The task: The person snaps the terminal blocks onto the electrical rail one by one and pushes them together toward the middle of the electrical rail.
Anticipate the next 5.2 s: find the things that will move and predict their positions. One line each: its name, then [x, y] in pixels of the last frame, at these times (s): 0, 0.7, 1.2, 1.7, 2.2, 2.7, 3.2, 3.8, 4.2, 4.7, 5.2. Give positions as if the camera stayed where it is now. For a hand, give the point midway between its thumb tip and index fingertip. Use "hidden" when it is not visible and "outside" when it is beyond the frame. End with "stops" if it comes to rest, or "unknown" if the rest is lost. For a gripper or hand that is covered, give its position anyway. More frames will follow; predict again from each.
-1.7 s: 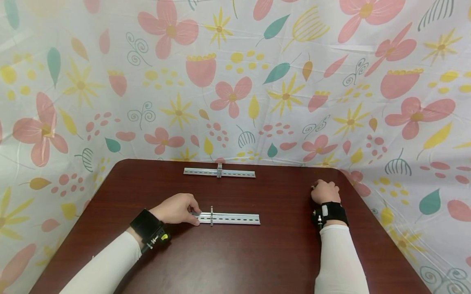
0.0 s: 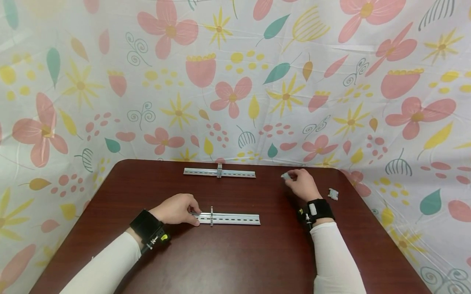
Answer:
gray terminal block: [286, 176] [266, 176] [253, 179] [234, 187] [222, 193] [218, 198] [216, 200] [217, 205] stops
left hand: [206, 221] [207, 220] [207, 216] [210, 199] [215, 198] [218, 204] [217, 204] [217, 206] stops
right hand: [295, 177] [274, 176] [260, 179] [240, 188] [229, 195] [222, 200] [221, 201] [224, 204] [225, 209] [226, 214] [228, 214]

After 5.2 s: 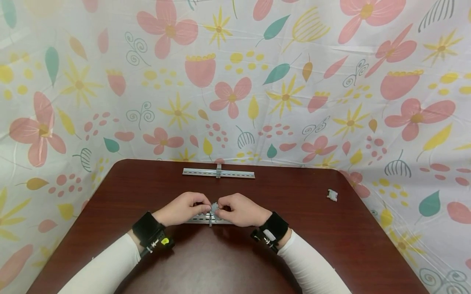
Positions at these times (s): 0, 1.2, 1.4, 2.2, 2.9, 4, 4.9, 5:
gray terminal block: [215, 209] [224, 201] [224, 201] [220, 206] [217, 209] [217, 216] stops
left hand: [218, 210] [209, 218] [209, 220] stops
right hand: [227, 215] [238, 202] [238, 203] [232, 205] [228, 208] [224, 218] stops

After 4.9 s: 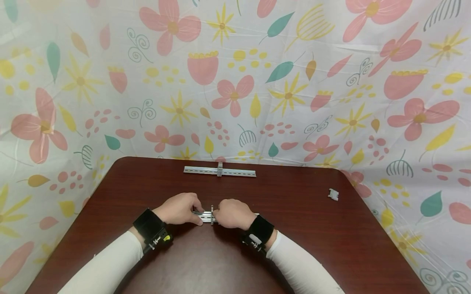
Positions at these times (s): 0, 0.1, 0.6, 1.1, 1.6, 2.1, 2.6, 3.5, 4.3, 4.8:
right hand: [226, 218] [226, 218] [226, 219] [225, 220] [225, 220] [241, 199] [271, 180] [320, 179] [341, 191] [339, 195]

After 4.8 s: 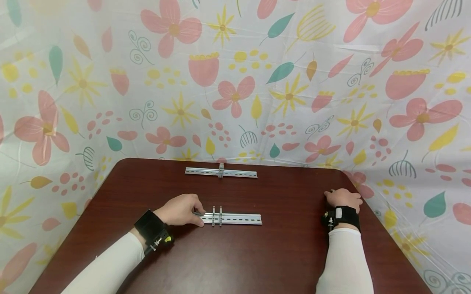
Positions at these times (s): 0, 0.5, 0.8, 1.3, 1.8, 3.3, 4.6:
gray terminal block: hidden hidden hidden [331, 192] [322, 185] [266, 167] [221, 193]
left hand: [211, 221] [211, 221] [211, 221] [211, 221] [211, 221] [213, 216] [218, 198]
right hand: [341, 196] [343, 196] [344, 196] [344, 195] [332, 190] [275, 168] [230, 195]

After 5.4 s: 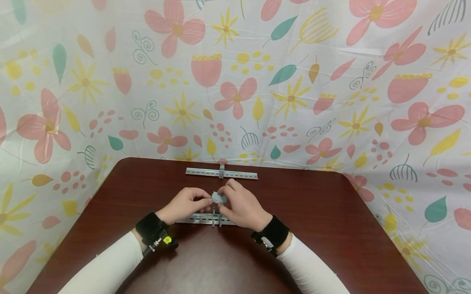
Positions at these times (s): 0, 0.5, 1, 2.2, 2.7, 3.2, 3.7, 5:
gray terminal block: [219, 198] [218, 199] [217, 202] [219, 205] [224, 198] [231, 195] [232, 199] [230, 207]
left hand: [219, 204] [218, 203] [220, 204] [222, 206] [220, 204] [217, 214] [215, 220] [213, 221]
right hand: [226, 201] [225, 202] [226, 203] [230, 211] [234, 203] [241, 198] [242, 201] [240, 210]

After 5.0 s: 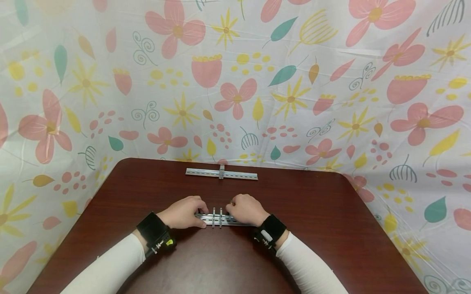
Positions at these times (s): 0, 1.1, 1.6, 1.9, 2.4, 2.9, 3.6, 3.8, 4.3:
gray terminal block: [230, 207] [228, 217] [229, 217] [228, 218] hidden hidden [229, 218] stops
right hand: [241, 210] [237, 220] [236, 220] [237, 221] [237, 223] [236, 223] [235, 220] [236, 219] [240, 217]

